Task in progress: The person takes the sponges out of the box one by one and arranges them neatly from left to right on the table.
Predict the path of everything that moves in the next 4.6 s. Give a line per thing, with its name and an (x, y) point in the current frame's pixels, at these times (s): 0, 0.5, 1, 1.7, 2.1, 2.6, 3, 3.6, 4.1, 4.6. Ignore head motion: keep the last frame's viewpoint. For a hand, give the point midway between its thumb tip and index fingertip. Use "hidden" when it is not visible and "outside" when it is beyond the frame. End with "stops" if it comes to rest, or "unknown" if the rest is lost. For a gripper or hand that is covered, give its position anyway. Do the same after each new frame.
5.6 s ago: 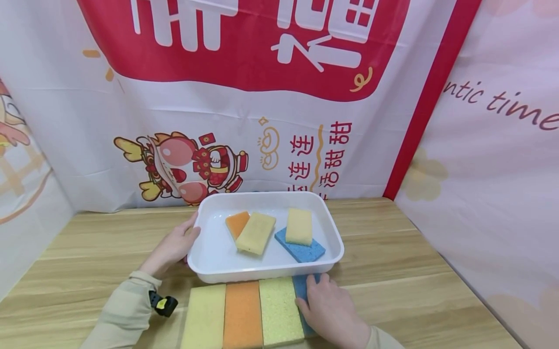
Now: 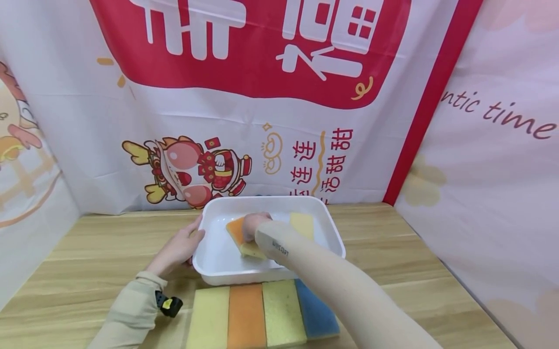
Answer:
yellow sponge: (255, 245) (255, 244) (258, 243) (267, 236) (277, 227) (290, 226) (298, 229) (319, 245) (338, 273) (350, 295)
right hand: (247, 236) (248, 235) (245, 234) (252, 224) (260, 218) (270, 215) (276, 218) (298, 235) (318, 260) (328, 281)

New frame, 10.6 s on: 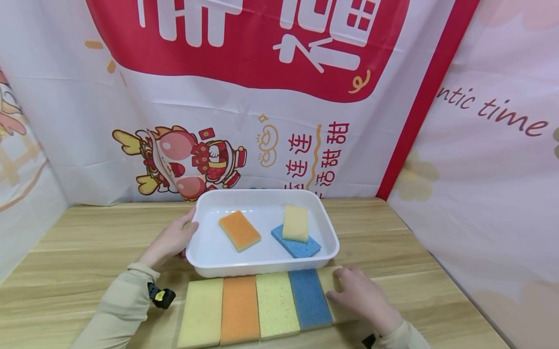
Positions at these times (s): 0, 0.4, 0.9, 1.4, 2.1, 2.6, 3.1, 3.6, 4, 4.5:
right hand: (326, 285) (326, 284) (327, 284) (321, 271) (297, 210) (293, 205) (291, 208) (287, 211) stops

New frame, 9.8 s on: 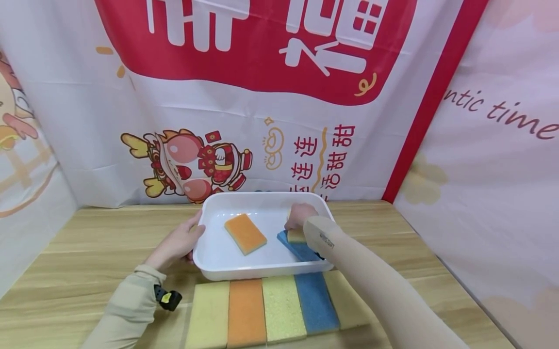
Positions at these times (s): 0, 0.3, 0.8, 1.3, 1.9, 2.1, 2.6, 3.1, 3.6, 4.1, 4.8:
yellow sponge: (299, 230) (299, 228) (300, 226) (301, 218) (302, 222) (301, 223) (310, 229) (336, 237) (363, 256) (380, 279) (386, 286)
right hand: (285, 223) (286, 223) (284, 220) (283, 210) (283, 211) (284, 214) (294, 225) (320, 237) (344, 251) (358, 267) (366, 270)

